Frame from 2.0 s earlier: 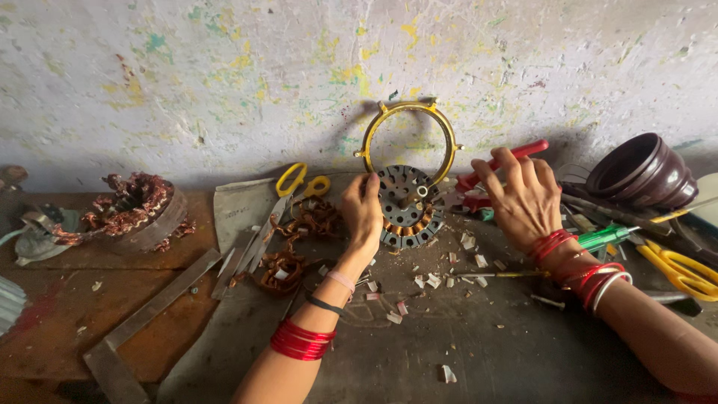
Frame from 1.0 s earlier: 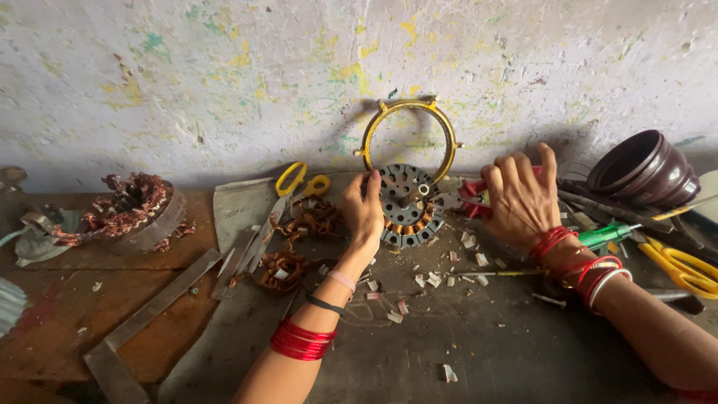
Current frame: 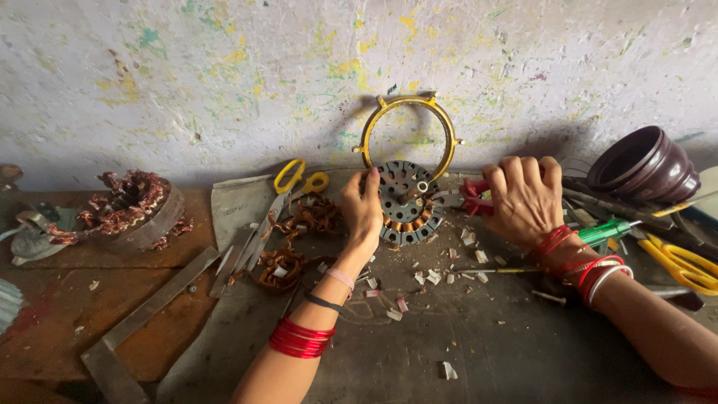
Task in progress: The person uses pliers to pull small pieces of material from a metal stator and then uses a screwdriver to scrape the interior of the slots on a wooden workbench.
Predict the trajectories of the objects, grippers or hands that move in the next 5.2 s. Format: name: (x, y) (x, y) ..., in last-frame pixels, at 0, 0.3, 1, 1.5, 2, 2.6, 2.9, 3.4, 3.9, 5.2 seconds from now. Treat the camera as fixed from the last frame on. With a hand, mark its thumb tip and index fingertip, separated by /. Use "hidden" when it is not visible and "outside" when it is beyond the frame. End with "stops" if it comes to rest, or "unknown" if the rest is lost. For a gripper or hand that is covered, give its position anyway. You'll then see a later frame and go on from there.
red-handled pliers: (472, 196) (471, 197) (473, 202) (478, 205) (519, 178) (483, 188) (480, 193) (480, 198) (479, 200) (484, 209)
left hand: (375, 171)/(379, 175) (375, 170)/(379, 174) (376, 171)/(380, 173) (380, 172)/(384, 173) (384, 170)/(387, 172) (382, 169)/(383, 172) (382, 169)/(384, 172) (381, 171)/(383, 180) (375, 176)/(354, 179) (405, 184)/(399, 172)
right hand: (485, 206)/(489, 172) (487, 204)/(489, 175) (476, 207)/(490, 186) (503, 235)/(484, 207) (514, 201)/(495, 195) (498, 196)/(494, 168) (495, 195)/(490, 156) (499, 203)/(494, 177) (499, 214)/(496, 183) (501, 225)/(510, 213)

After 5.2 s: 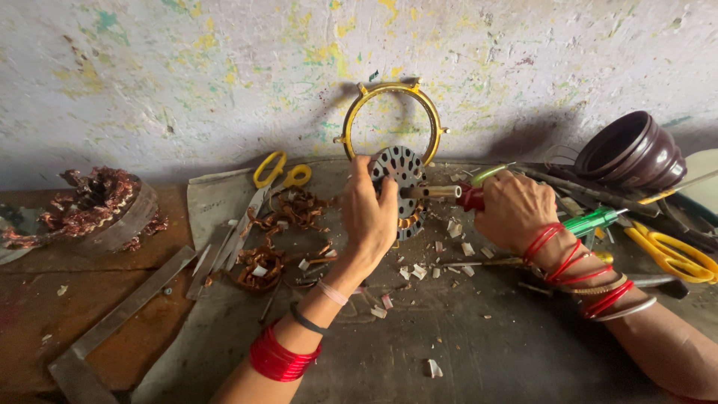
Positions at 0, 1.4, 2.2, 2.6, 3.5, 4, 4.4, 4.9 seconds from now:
red-handled pliers: (470, 198) (467, 199) (474, 195) (475, 190) (535, 154) (504, 154) (474, 185) (460, 191)
left hand: (388, 174)/(382, 162) (389, 167)/(381, 151) (384, 154)/(389, 155) (385, 153)/(391, 157) (372, 156)/(379, 169) (374, 160)/(380, 166) (362, 163)/(364, 166) (351, 164)/(358, 168)
right hand: (486, 214)/(495, 201) (489, 219)/(498, 212) (483, 197)/(487, 177) (486, 190)/(490, 170) (509, 155)/(505, 162) (493, 180)/(494, 178) (502, 194)/(492, 162) (499, 208)/(488, 172)

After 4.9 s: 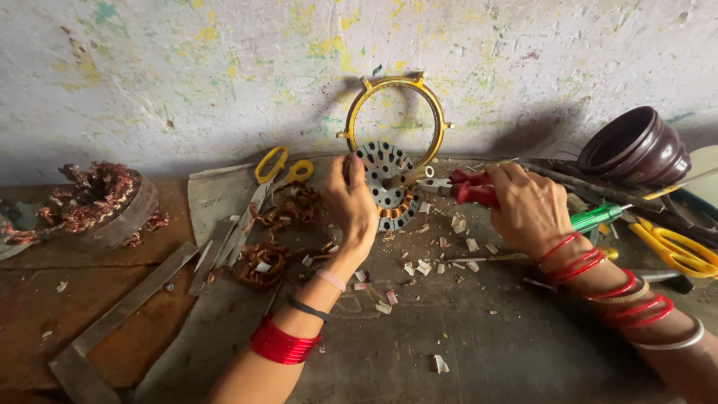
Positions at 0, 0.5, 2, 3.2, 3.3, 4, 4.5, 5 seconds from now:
round metal stator with copper windings: (387, 185) (389, 184) (407, 180) (402, 185) stops
red-handled pliers: (464, 187) (463, 191) (473, 201) (473, 193) (478, 192) (471, 187) stops
left hand: (354, 159)/(362, 164) (367, 159)/(372, 165) (398, 169)/(397, 160) (377, 148)/(382, 166) (374, 147)/(380, 166) (370, 148)/(375, 170) stops
right hand: (504, 204)/(493, 168) (498, 210)/(490, 178) (497, 217)/(495, 203) (505, 204)/(493, 200) (502, 201)/(484, 187) (501, 196)/(483, 186) stops

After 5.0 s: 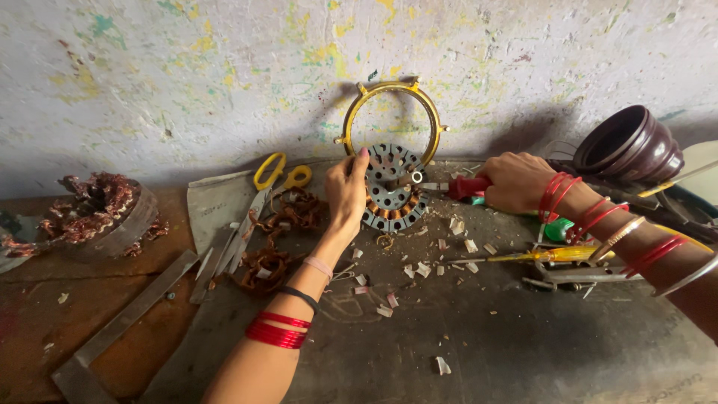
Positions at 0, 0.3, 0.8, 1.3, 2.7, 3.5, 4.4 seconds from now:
red-handled pliers: (462, 187) (462, 189) (461, 187) (464, 191) (477, 196) (472, 197) (466, 198)
right hand: (494, 193)/(480, 190) (495, 194)/(481, 192) (492, 191)/(484, 191) (504, 215)/(468, 204) (500, 213)/(501, 197) (485, 214)/(494, 187) (484, 216)/(488, 187)

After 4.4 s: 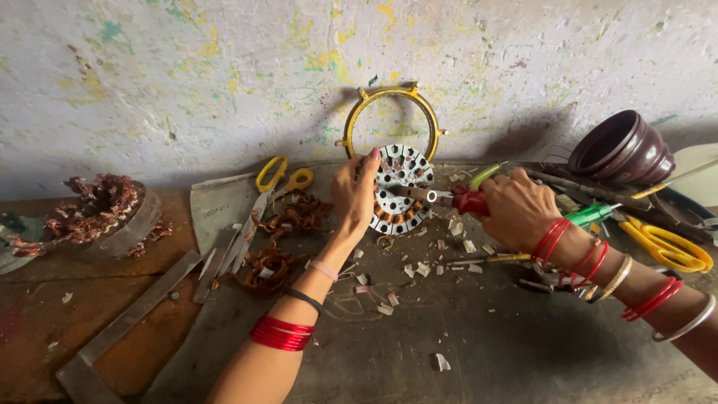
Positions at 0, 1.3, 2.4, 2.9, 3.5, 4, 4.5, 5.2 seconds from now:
round metal stator with copper windings: (399, 190) (414, 194) (393, 191) (396, 190) (399, 191) (401, 191) (407, 191) (408, 191)
red-handled pliers: (464, 201) (483, 215) (464, 196) (466, 198) (461, 199) (468, 205) (477, 206) (481, 209)
left hand: (373, 154)/(376, 175) (396, 166)/(397, 178) (363, 158)/(369, 179) (367, 156)/(371, 179) (371, 159)/(374, 181) (381, 159)/(382, 179) (383, 162)/(389, 170) (382, 161)/(390, 175)
right hand: (483, 219)/(486, 191) (497, 229)/(478, 238) (489, 208)/(484, 182) (479, 212)/(481, 189) (466, 210)/(480, 207) (491, 224)/(500, 225) (504, 228)/(476, 223) (490, 231)/(491, 232)

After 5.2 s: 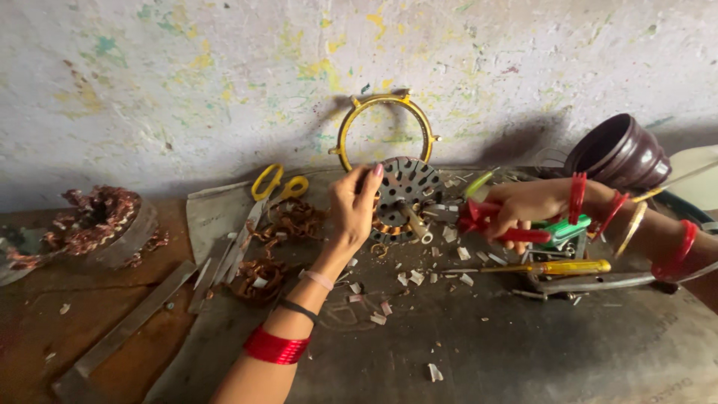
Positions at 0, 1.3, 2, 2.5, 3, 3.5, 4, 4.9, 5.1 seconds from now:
round metal stator with copper windings: (404, 199) (386, 198) stops
red-handled pliers: (477, 215) (453, 198) (452, 200) (455, 206) (455, 202) (455, 209) (450, 200) stops
left hand: (378, 169)/(386, 182) (350, 168)/(354, 195) (346, 174)/(347, 201) (351, 173)/(355, 199) (355, 171)/(356, 201) (356, 168)/(355, 195) (350, 169)/(348, 196) stops
right hand: (486, 238)/(488, 238) (472, 216)/(464, 169) (473, 225)/(475, 191) (481, 217)/(464, 211) (488, 224)/(469, 218) (467, 214)/(460, 195) (466, 204)/(459, 177) (472, 206)/(462, 175) (469, 205)/(469, 180)

